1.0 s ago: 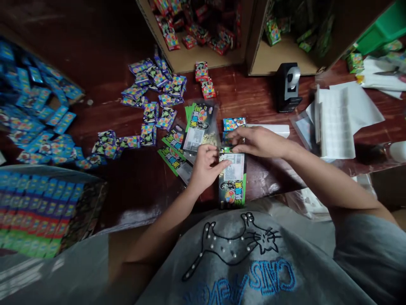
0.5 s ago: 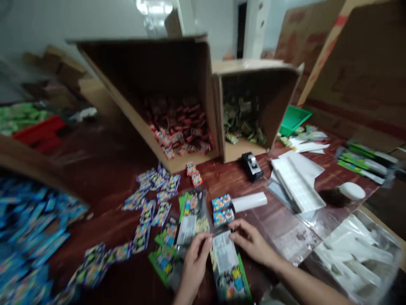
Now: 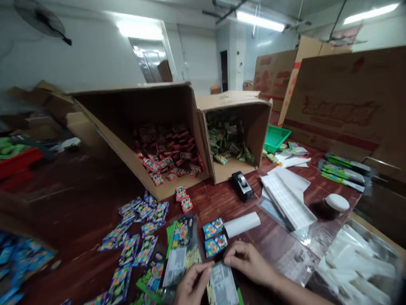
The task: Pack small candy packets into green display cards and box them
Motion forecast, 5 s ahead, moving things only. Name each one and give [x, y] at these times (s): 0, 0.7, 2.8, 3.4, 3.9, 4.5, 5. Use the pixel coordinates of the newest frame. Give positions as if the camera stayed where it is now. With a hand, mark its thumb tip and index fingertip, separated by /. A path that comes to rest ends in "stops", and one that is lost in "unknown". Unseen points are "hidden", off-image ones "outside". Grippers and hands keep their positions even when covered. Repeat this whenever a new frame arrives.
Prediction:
green and black display card pouch: [223, 286] [240, 297] outside [230, 289] outside outside outside
white backing paper roll: [242, 225] [242, 225] [234, 292] [242, 227] stops
left hand: [214, 264]/[213, 267] [227, 260]/[229, 260] [214, 286]/[206, 290] [216, 265]/[213, 249] [215, 271]/[216, 265] [211, 275]/[212, 272] [208, 291]/[198, 286]
right hand: [224, 258]/[226, 261] [247, 250]/[243, 247] [228, 288]/[211, 277] [245, 239]/[243, 215] [227, 252]/[230, 217] [213, 275]/[202, 235] [218, 281]/[204, 247]

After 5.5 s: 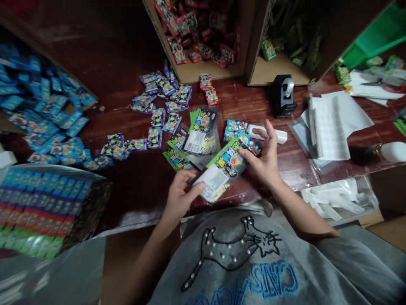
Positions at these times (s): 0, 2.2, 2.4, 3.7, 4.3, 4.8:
green and black display card pouch: [223, 169] [221, 211] [222, 208] [221, 206] [224, 191] [222, 191]
right hand: [239, 153]/[263, 124] [231, 179]/[230, 151] [222, 180]/[227, 146] [224, 180]/[220, 143] [235, 169]/[231, 159] [223, 171]/[224, 166]

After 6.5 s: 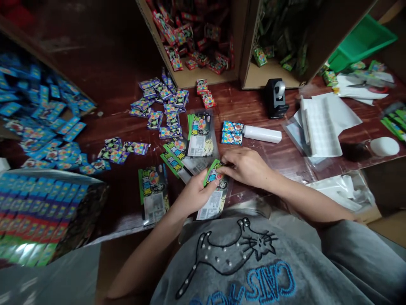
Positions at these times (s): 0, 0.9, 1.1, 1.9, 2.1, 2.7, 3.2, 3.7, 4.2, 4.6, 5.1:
green and black display card pouch: [213, 190] [214, 173] [212, 165] [212, 165] [212, 165] [212, 165] [222, 173] [222, 173] [223, 170] [226, 167] [223, 165]
blue candy packet: [232, 138] [232, 138] [229, 137] [266, 162] [264, 160] [267, 163] [263, 166] [259, 173] [254, 166] [251, 164] hidden
purple candy packet: [173, 120] [173, 120] [170, 118] [245, 162] [246, 159] [251, 165] [253, 165] [250, 173] [245, 167] hidden hidden
left hand: [220, 182]/[222, 173] [192, 155]/[181, 143] [179, 127]/[166, 114] [248, 156]/[250, 149] [247, 171]/[251, 141] [251, 177]/[255, 149] [210, 179]/[231, 168] [228, 185]/[226, 160] [229, 184]/[228, 159] [235, 181]/[231, 156] [222, 127]/[217, 114]
right hand: [219, 171]/[225, 168] [219, 163]/[224, 164] [226, 147]/[231, 142] [278, 158]/[264, 149] [265, 174]/[269, 143] [269, 177]/[270, 163] [256, 180]/[251, 153] [250, 187]/[245, 160] [260, 181]/[253, 152] [254, 178]/[247, 154] [270, 107]/[271, 90]

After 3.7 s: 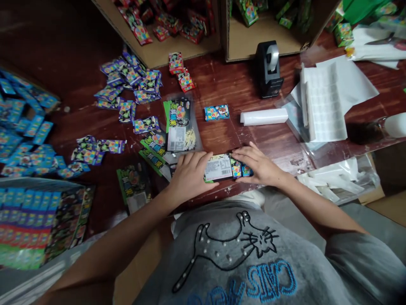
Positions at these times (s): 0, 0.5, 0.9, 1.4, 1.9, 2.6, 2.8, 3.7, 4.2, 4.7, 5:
green and black display card pouch: [206, 169] [207, 165] [210, 161] [204, 161] [204, 161] [204, 161] [204, 161] [210, 167] [214, 166] [216, 155] [219, 160]
blue candy packet: [246, 167] [241, 159] [238, 156] hidden hidden hidden hidden hidden hidden hidden hidden
purple candy packet: [236, 167] [231, 161] hidden hidden hidden hidden hidden hidden hidden hidden hidden
red candy packet: [185, 80] [185, 80] [185, 80] [185, 80] [188, 75] [250, 153] [253, 154] [236, 164] hidden hidden hidden
green candy packet: [247, 11] [247, 11] [247, 11] [247, 11] outside [273, 150] [267, 153] [245, 163] [242, 162] [235, 142] [228, 136]
left hand: [215, 181]/[211, 154] [216, 179]/[213, 151] [222, 176]/[216, 148] [201, 115]/[195, 98] [194, 84]/[190, 55] [252, 163]/[257, 136] [255, 167]/[258, 136] [222, 179]/[220, 152] [225, 178]/[224, 152] [231, 165]/[216, 134] [217, 148]/[212, 130]
right hand: [236, 182]/[229, 154] [248, 175]/[239, 143] [241, 172]/[232, 145] [255, 84]/[257, 60] [244, 22]/outside [271, 164]/[270, 130] [262, 166]/[259, 135] [238, 179]/[230, 154] [250, 174]/[237, 150] [243, 160]/[236, 131] [238, 145]/[232, 136]

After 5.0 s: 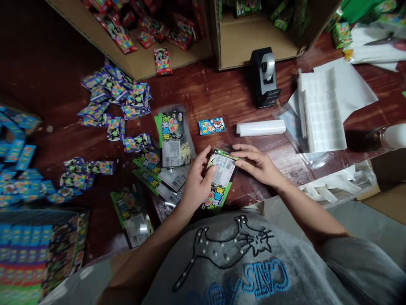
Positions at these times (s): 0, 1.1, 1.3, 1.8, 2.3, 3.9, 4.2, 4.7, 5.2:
green and black display card pouch: [218, 180] [196, 192] [197, 191] [201, 190] [205, 187] [205, 187] [205, 193] [200, 206] [196, 214]
white backing paper roll: [261, 128] [261, 128] [261, 128] [261, 128] [264, 144] hidden hidden hidden hidden
left hand: [215, 166]/[209, 146] [185, 165]/[186, 166] [186, 167]/[188, 166] [193, 165]/[192, 164] [247, 148]/[254, 116] [206, 160]/[210, 138] [196, 172]/[194, 169] [191, 181]/[193, 175] [192, 195]/[191, 188]
right hand: [237, 165]/[231, 155] [196, 167]/[201, 166] [198, 165]/[202, 165] [214, 168]/[211, 160] [267, 141]/[257, 126] unknown

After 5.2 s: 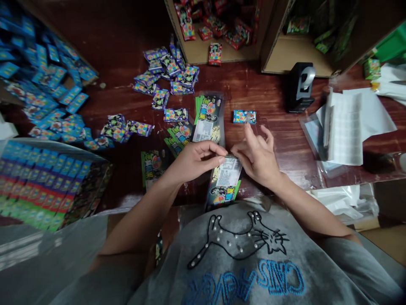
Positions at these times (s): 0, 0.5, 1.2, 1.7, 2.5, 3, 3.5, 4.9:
green and black display card pouch: [154, 168] [154, 168] [154, 168] [154, 168] [154, 168] [154, 168] [154, 168] [133, 197]
green and black display card pouch: [225, 181] [224, 186] [237, 156] [228, 178] [222, 177] [222, 180] [208, 181] [138, 190]
left hand: [228, 161]/[224, 158] [221, 170]/[217, 166] [219, 182]/[213, 167] [220, 163]/[219, 157] [216, 155]/[215, 156] [216, 163]/[215, 161] [194, 177]/[191, 162] [145, 211]/[120, 205]
right hand: [238, 152]/[246, 121] [224, 158]/[225, 112] [257, 145]/[297, 112] [241, 162]/[259, 135] [226, 153]/[240, 120] [226, 167]/[229, 162] [202, 163]/[200, 160] [146, 189]/[108, 158]

